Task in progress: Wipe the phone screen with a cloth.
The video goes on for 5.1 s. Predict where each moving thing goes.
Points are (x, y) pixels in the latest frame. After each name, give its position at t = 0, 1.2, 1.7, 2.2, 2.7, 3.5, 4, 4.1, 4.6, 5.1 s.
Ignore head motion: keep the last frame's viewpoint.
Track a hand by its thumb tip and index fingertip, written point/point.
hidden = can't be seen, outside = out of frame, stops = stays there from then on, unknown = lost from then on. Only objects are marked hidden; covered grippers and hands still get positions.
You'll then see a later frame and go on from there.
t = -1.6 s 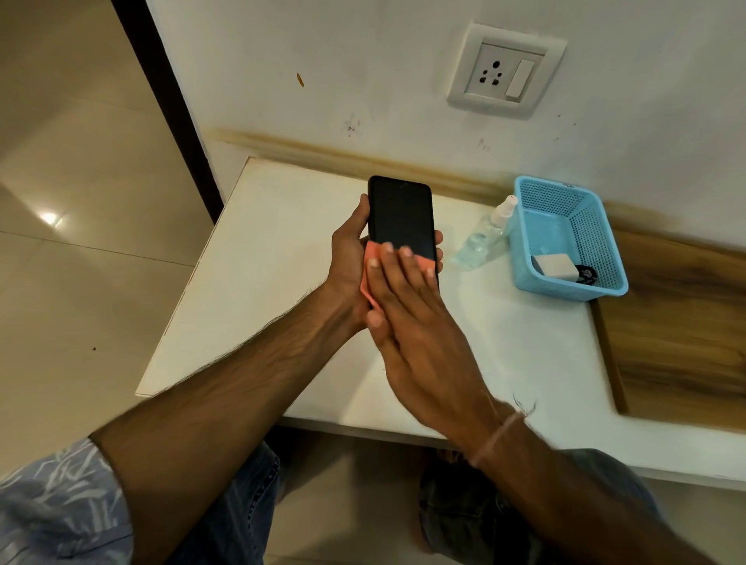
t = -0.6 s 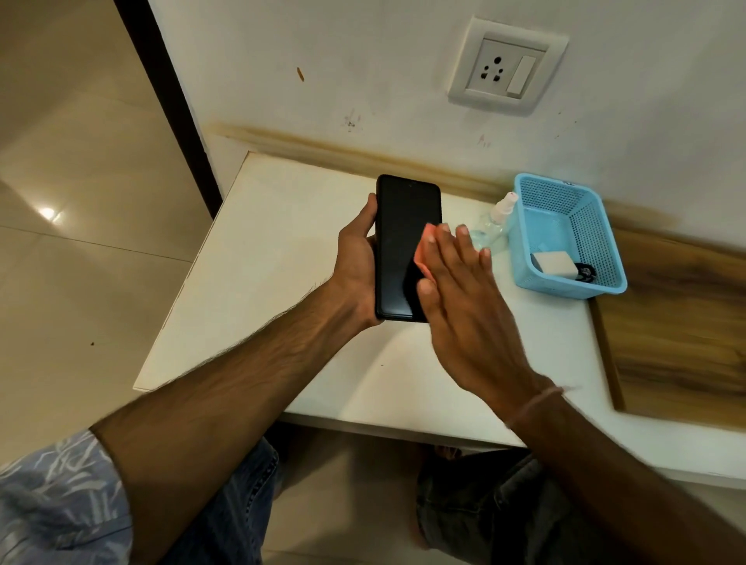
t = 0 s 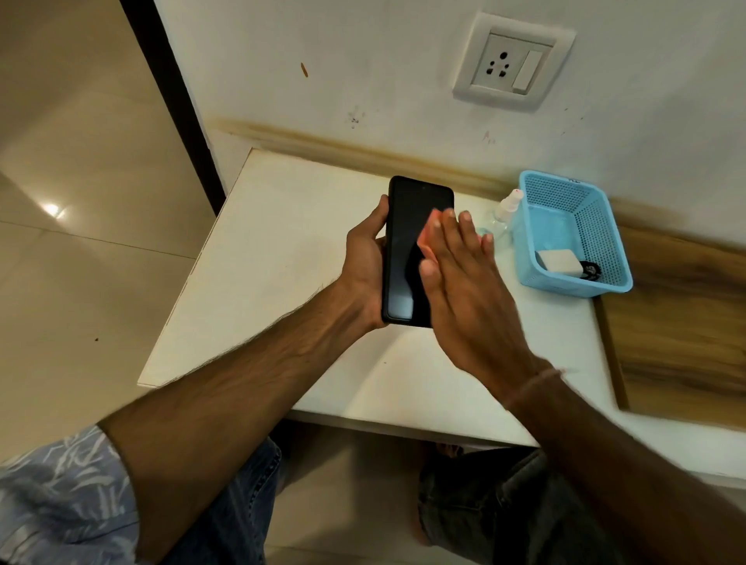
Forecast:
black smartphone: (409, 247) (410, 252) (397, 244) (410, 199) (396, 262) (387, 287) (393, 256) (382, 284) (399, 244) (403, 244)
orange cleaning cloth: (431, 233) (422, 185) (420, 243) (414, 229) (400, 187) (417, 223) (411, 221) (415, 230) (425, 303) (417, 298)
left hand: (395, 200)/(452, 228) (394, 196)/(443, 217) (381, 194)/(437, 222) (386, 198)/(441, 230) (391, 200)/(441, 215) (388, 205)/(439, 230) (389, 203)/(443, 225) (384, 201)/(444, 230) (372, 199)/(435, 222) (374, 202)/(439, 227)
right hand: (421, 261)/(430, 217) (421, 200)/(427, 168) (425, 275)/(416, 229) (395, 270)/(387, 225) (405, 200)/(410, 167) (385, 252)/(385, 212) (407, 245)/(412, 206) (389, 257)/(392, 216) (463, 315)/(424, 279) (439, 325)/(412, 285)

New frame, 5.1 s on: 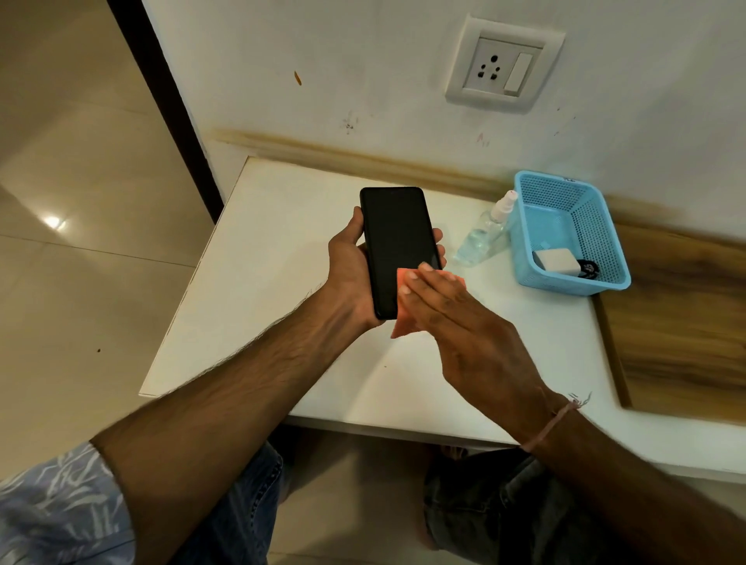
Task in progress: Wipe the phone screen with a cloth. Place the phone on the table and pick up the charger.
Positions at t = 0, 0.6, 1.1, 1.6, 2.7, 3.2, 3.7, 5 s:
black smartphone: (400, 248) (388, 242) (404, 284) (404, 192) (417, 249) (425, 248) (460, 231) (490, 210)
orange cleaning cloth: (415, 302) (387, 284) (377, 183) (374, 242) (488, 285) (477, 293) hidden hidden
left hand: (370, 207)/(436, 230) (365, 205)/(418, 224) (380, 197)/(425, 205) (376, 202)/(427, 212) (372, 203)/(430, 230) (378, 202)/(434, 229) (394, 191)/(450, 220) (401, 187)/(453, 217)
right hand: (437, 328)/(410, 289) (394, 282)/(406, 229) (385, 182)/(403, 139) (379, 247)/(387, 198) (499, 290)/(482, 270) (476, 299)/(472, 280) (475, 227)/(439, 226) (484, 229)/(467, 218)

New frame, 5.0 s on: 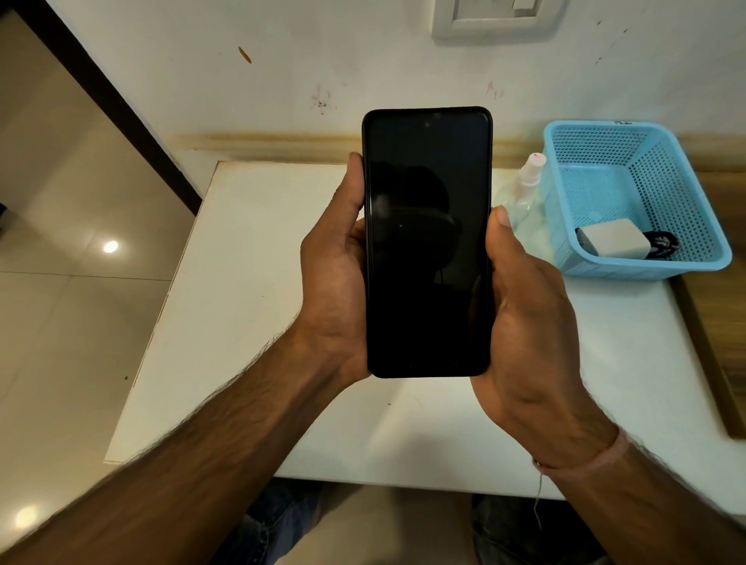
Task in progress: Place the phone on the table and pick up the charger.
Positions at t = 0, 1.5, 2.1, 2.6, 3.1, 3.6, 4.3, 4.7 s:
black smartphone: (428, 242) (405, 268) (403, 277) (404, 278) (452, 248) stops
white charger with black cable: (614, 240) (614, 240) (614, 240) (614, 240) (614, 240) (614, 240) (625, 241) (655, 188)
left hand: (364, 178)/(442, 212) (355, 225)/(382, 238) (358, 225)/(388, 242) (362, 224)/(392, 243) (492, 254)/(477, 242) (659, 215)/(641, 194) (618, 246)/(614, 222) (682, 212)/(661, 165)
right hand: (490, 224)/(469, 205) (425, 245)/(429, 239) (427, 265)/(420, 251) (425, 269)/(422, 250) (563, 220)/(549, 205) (674, 226)/(631, 203) (640, 231)/(631, 235) (720, 180)/(679, 169)

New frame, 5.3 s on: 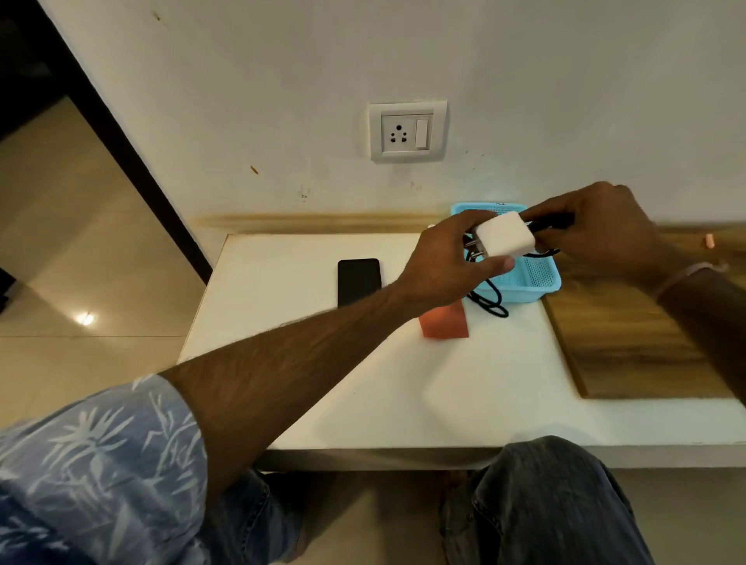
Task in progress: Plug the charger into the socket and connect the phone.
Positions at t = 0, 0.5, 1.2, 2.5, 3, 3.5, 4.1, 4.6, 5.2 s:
white charger with black cable: (505, 235) (442, 272) (384, 274) (387, 320) (413, 355) (395, 343) (321, 309) (269, 314) (254, 313)
left hand: (506, 264)/(489, 223) (446, 287)/(436, 273) (372, 243)/(380, 257) (387, 339)/(396, 335) (442, 361)/(444, 332) (425, 333)/(425, 333) (350, 295)/(349, 298) (301, 303)/(293, 306) (284, 305)/(273, 307)
right hand: (534, 240)/(520, 219) (489, 261)/(486, 244) (463, 304)/(460, 277) (450, 340)/(441, 320) (474, 316)/(464, 296) (508, 301)/(498, 277) (522, 321)/(521, 324) (594, 330)/(600, 344) (589, 327)/(585, 328)

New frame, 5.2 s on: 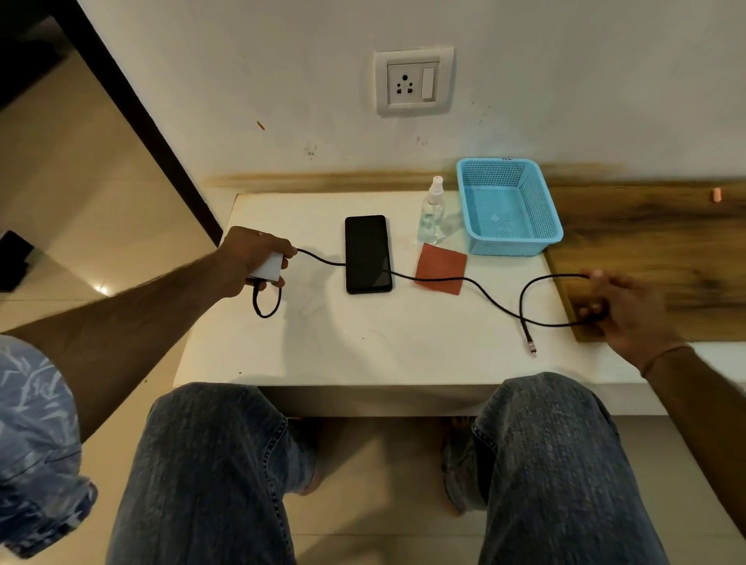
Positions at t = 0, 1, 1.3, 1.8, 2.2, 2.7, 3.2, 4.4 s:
white charger with black cable: (267, 267) (287, 264) (271, 260) (274, 248) (306, 212) (371, 141) (402, 119) (405, 103)
left hand: (296, 256)/(286, 258) (307, 247)/(295, 253) (286, 241)/(272, 251) (293, 215)/(270, 229) (311, 207)/(319, 197) (374, 142)/(367, 132) (397, 131)/(399, 125) (404, 118)/(394, 116)
right hand: (588, 274)/(584, 276) (520, 230)/(512, 220) (544, 229)/(544, 233) (523, 255)/(520, 257) (499, 238)/(509, 223) (408, 143)/(411, 148) (414, 114)/(415, 126) (415, 95)/(423, 107)

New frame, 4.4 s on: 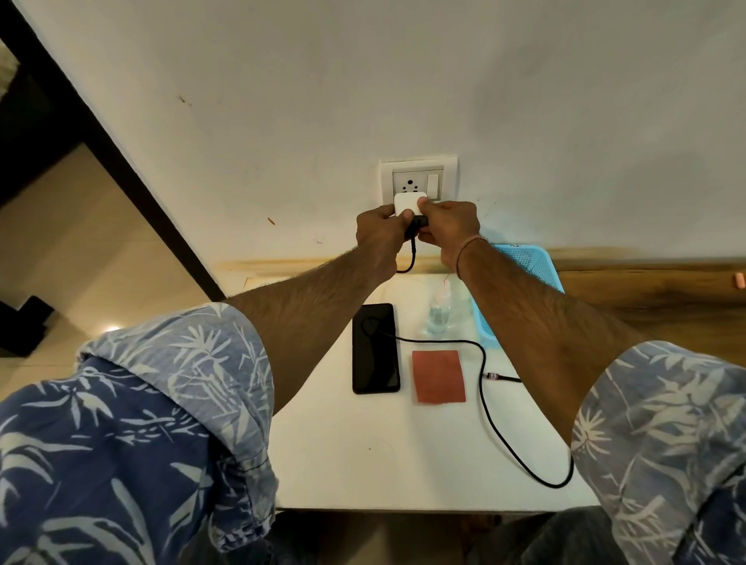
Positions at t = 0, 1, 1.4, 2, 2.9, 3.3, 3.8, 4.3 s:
black smartphone: (375, 348) (375, 348) (375, 348) (379, 362) (386, 353) (363, 351) (356, 352) (360, 348)
white charger with black cable: (410, 206) (409, 199) (409, 198) (412, 202) (413, 205) (407, 209) (395, 214) (393, 214)
left hand: (410, 221)/(400, 215) (410, 209)/(397, 208) (410, 209)/(397, 209) (359, 358)/(391, 338) (369, 382)/(403, 328) (386, 386)/(359, 322) (380, 380)/(343, 325) (382, 378)/(341, 325)
right hand: (420, 200)/(428, 207) (419, 190)/(433, 199) (419, 190)/(433, 199) (484, 331)/(482, 334) (480, 359)/(474, 356) (425, 346)/(418, 342) (369, 331)/(368, 337) (366, 326)/(373, 335)

